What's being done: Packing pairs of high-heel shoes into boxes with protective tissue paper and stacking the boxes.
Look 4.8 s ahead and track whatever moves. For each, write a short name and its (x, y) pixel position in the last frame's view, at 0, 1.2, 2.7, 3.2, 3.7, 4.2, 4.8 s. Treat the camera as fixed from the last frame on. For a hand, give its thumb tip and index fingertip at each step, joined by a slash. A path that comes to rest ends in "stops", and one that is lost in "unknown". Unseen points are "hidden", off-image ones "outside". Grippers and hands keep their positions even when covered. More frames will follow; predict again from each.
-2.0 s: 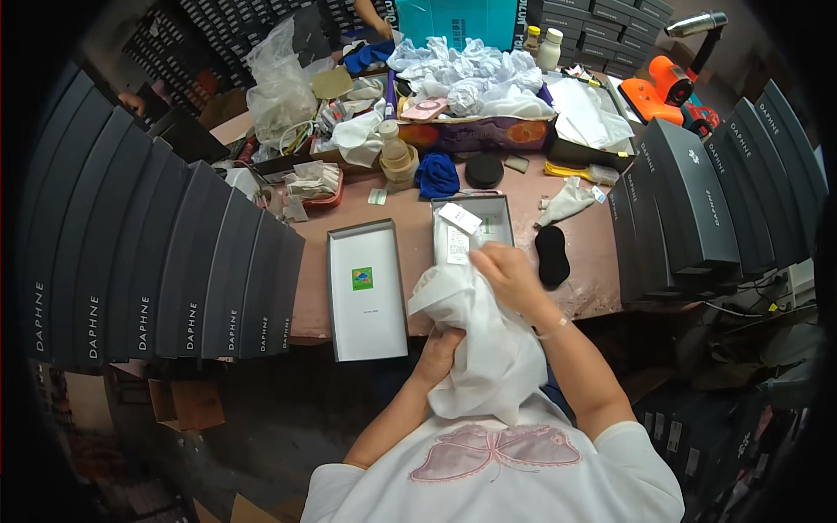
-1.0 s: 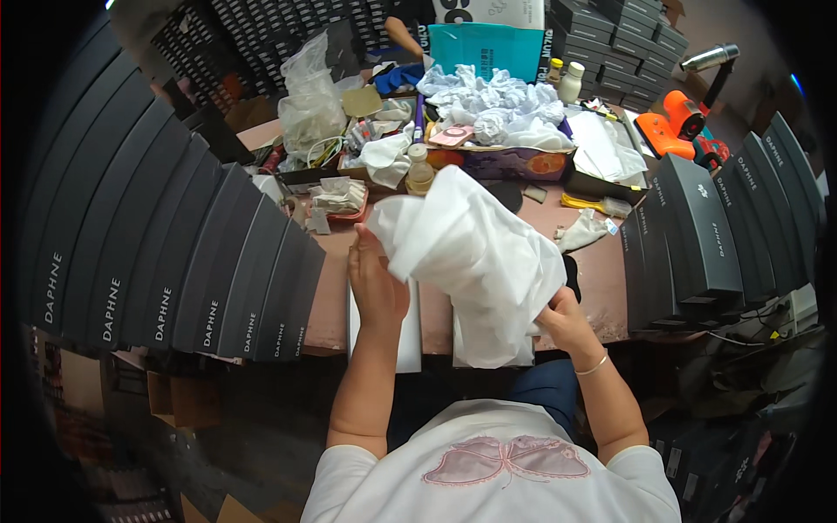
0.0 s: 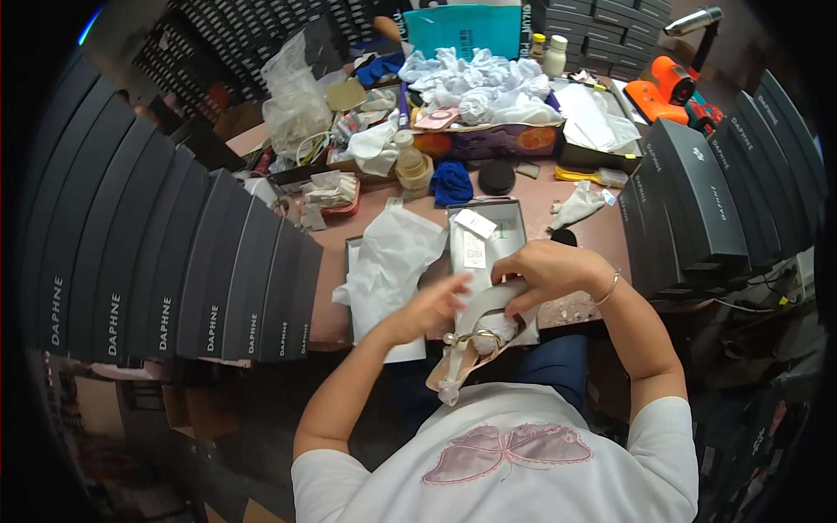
white slingback high-heel shoe: (481, 333) (446, 310) (472, 359) (478, 360) (478, 356) (476, 316) (441, 298)
crumpled tissue paper wad: hidden (508, 230) (508, 230) (508, 230) (508, 230) (510, 234) (467, 310)
left hand: (451, 293)/(460, 273) (441, 341)/(442, 318) (427, 302)/(427, 292) (441, 308)/(439, 294) (431, 298)/(434, 283) (479, 344)/(476, 315) (459, 346)/(450, 311)
right hand: (515, 312)/(507, 280) (463, 330)/(460, 316) (428, 334)/(444, 337) (446, 339)/(447, 327) (436, 345)/(446, 337) (508, 243)/(505, 237) (483, 306)/(470, 278)

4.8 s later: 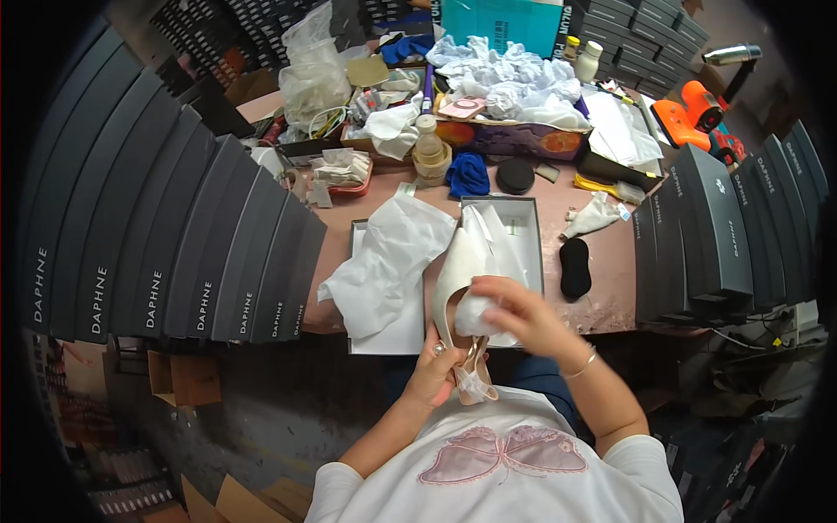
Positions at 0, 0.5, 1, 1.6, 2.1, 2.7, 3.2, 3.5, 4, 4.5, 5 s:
white slingback high-heel shoe: (460, 307) (459, 326) (446, 305) (401, 271) stops
white slingback high-heel shoe: hidden hidden hidden hidden hidden hidden (559, 241) (562, 190) (507, 310) (456, 323) (469, 318)
white fabric shoe bag: (496, 246) (496, 246) (496, 246) (492, 276) (474, 266) (477, 289) (456, 239) (489, 253) (503, 278) stops
crumpled tissue paper wad: (475, 314) (459, 319) (445, 282) hidden hidden hidden hidden hidden hidden hidden hidden
crumpled tissue paper wad: hidden hidden hidden hidden hidden hidden hidden hidden (514, 310) (516, 305) (506, 254)
left hand: (461, 348)/(454, 309) (454, 349)/(451, 325) (436, 314)/(444, 304) (494, 341)/(461, 300) (410, 300)/(425, 281) (367, 273)/(402, 264) (324, 211)/(359, 184) (516, 293)/(507, 283) (499, 297)/(517, 313) (453, 348)/(474, 329) (436, 317)/(469, 309)
right hand: (491, 310)/(481, 280) (453, 326)/(464, 308) (456, 289)/(470, 284) (493, 299)/(503, 260) (451, 357)/(451, 343) (545, 287)/(541, 260) (595, 239)/(577, 249) (630, 206)/(610, 218) (546, 233)/(547, 249) (502, 325)/(499, 291) (447, 334)/(455, 312)

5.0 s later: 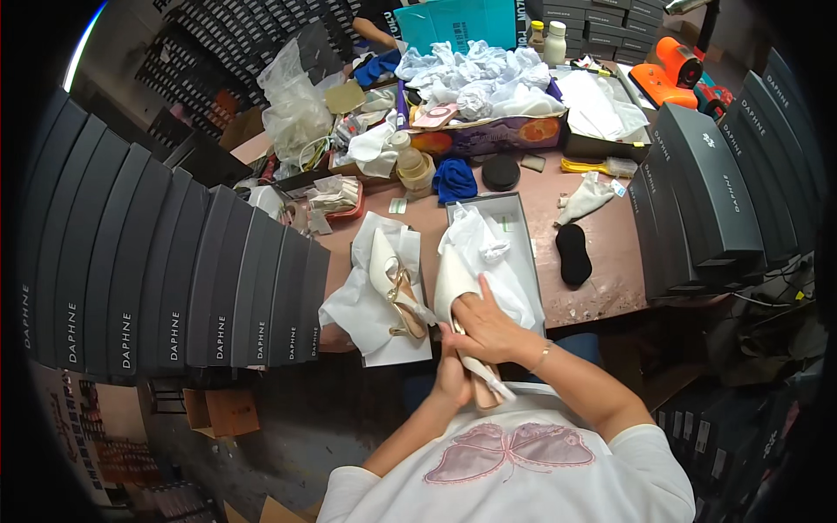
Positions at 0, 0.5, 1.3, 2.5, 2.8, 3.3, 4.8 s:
white slingback high-heel shoe: (467, 320) (464, 355) (470, 363) (475, 369) (477, 363) (475, 343) (467, 336)
crumpled tissue paper wad: (493, 250) (493, 250) (493, 250) (493, 250) (493, 250) (493, 250) (459, 320)
left hand: (434, 323)/(469, 312) (422, 300)/(434, 294) (437, 304)/(448, 292) (433, 314)/(442, 297) (441, 308)/(452, 294) (438, 341)/(465, 329) (481, 363)/(478, 332)
right hand: (443, 338)/(452, 316) (427, 355)/(447, 346) (440, 343)/(457, 343) (447, 376)/(458, 355) (461, 389)/(464, 357) (444, 364)/(459, 337) (469, 309)/(466, 272)

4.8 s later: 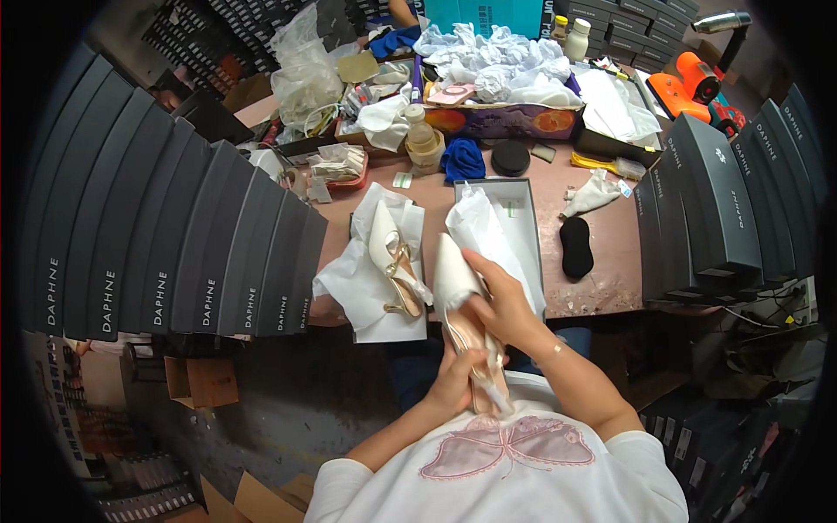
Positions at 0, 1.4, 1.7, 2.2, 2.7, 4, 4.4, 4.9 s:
white slingback high-heel shoe: (394, 259) (394, 259) (394, 259) (394, 259) (394, 259) (405, 260) (406, 297) (453, 318)
white slingback high-heel shoe: (466, 318) (432, 289) (472, 267) (473, 291) (466, 313) (488, 278) (517, 216) (506, 312)
crumpled tissue paper wad: (459, 301) hidden (431, 282) hidden hidden hidden hidden hidden
left hand: (478, 347)/(475, 315) (414, 278)/(467, 273) (389, 274)/(424, 259) (387, 310)/(431, 303) (401, 325)/(430, 306) (399, 292)/(382, 272) (384, 289)/(413, 277) (432, 307)/(456, 301)
right hand: (470, 290)/(471, 252) (476, 356)/(478, 342) (554, 278)/(536, 293) (546, 282)/(533, 301) (560, 302)/(539, 273) (506, 294)/(490, 280) (528, 227)/(524, 216) (522, 272)/(494, 279)

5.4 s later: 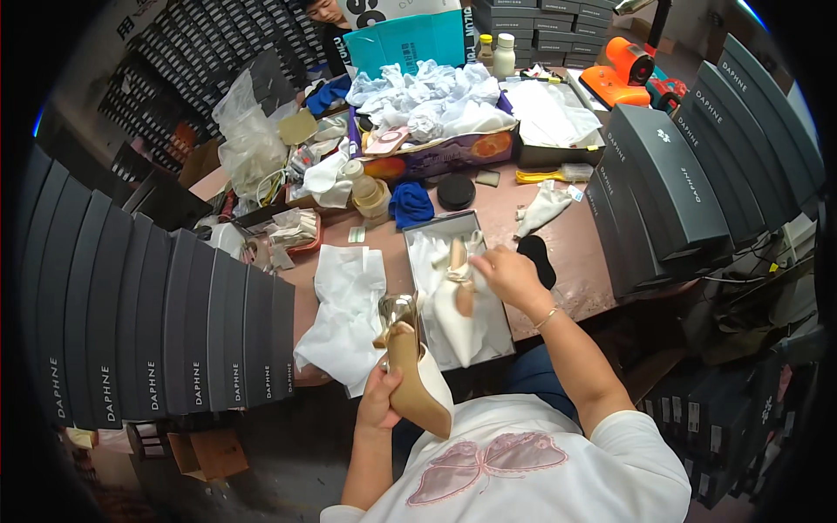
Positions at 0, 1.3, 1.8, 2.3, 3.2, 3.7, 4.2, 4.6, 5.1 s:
white slingback high-heel shoe: (413, 366) (440, 373) (440, 361) (458, 335) (512, 310) (421, 327) (396, 344) (408, 349) hidden
white slingback high-heel shoe: (458, 298) (479, 313) stops
white fabric shoe bag: (344, 314) (344, 314) (344, 314) (339, 283) (367, 250) (307, 292) (338, 327) (349, 316) (372, 292)
black oval sponge: (536, 259) (483, 282) (467, 298) (531, 237) stops
left hand: (401, 369)/(409, 345) (442, 389)/(435, 359) (437, 389)/(425, 369) (398, 317)/(391, 274) (355, 289)/(349, 284) (336, 325)/(344, 287) (345, 364)/(359, 343) (358, 360)/(358, 348) (400, 364)/(407, 351)
right hand: (478, 256)/(492, 264) (502, 307)/(482, 293) (500, 315)/(478, 300) (493, 366)/(467, 326) (565, 329)/(520, 313) (440, 357)/(422, 327) (407, 367)/(389, 328) (399, 323)/(382, 301) (414, 305)/(399, 301)

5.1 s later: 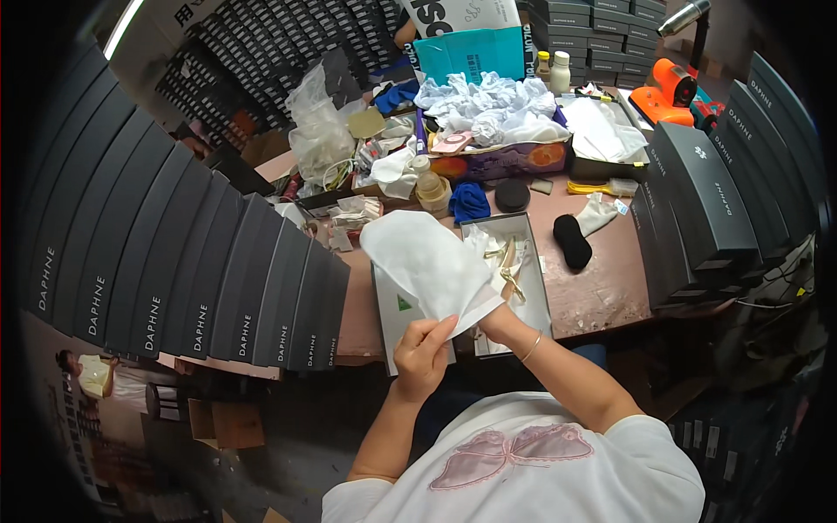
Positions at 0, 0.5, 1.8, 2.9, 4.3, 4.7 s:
white slingback high-heel shoe: (506, 272) (506, 272) (462, 297) (587, 285) (515, 317) (546, 323)
white fabric shoe bag: (428, 268) (445, 293) (413, 320) stops
white fabric shoe bag: (484, 252) (484, 252) (484, 252) (481, 162) (475, 261) (483, 255)
left hand: (446, 334)/(455, 321) (510, 402)/(496, 369) (460, 303)/(473, 291) (448, 153)/(460, 141) (452, 294)/(445, 278) (520, 310)/(530, 294)
right hand: (463, 287)/(449, 284) (441, 300)/(431, 285) (496, 352)/(495, 288) (632, 336)/(582, 301) (543, 317)/(518, 325) (564, 307)/(534, 314)

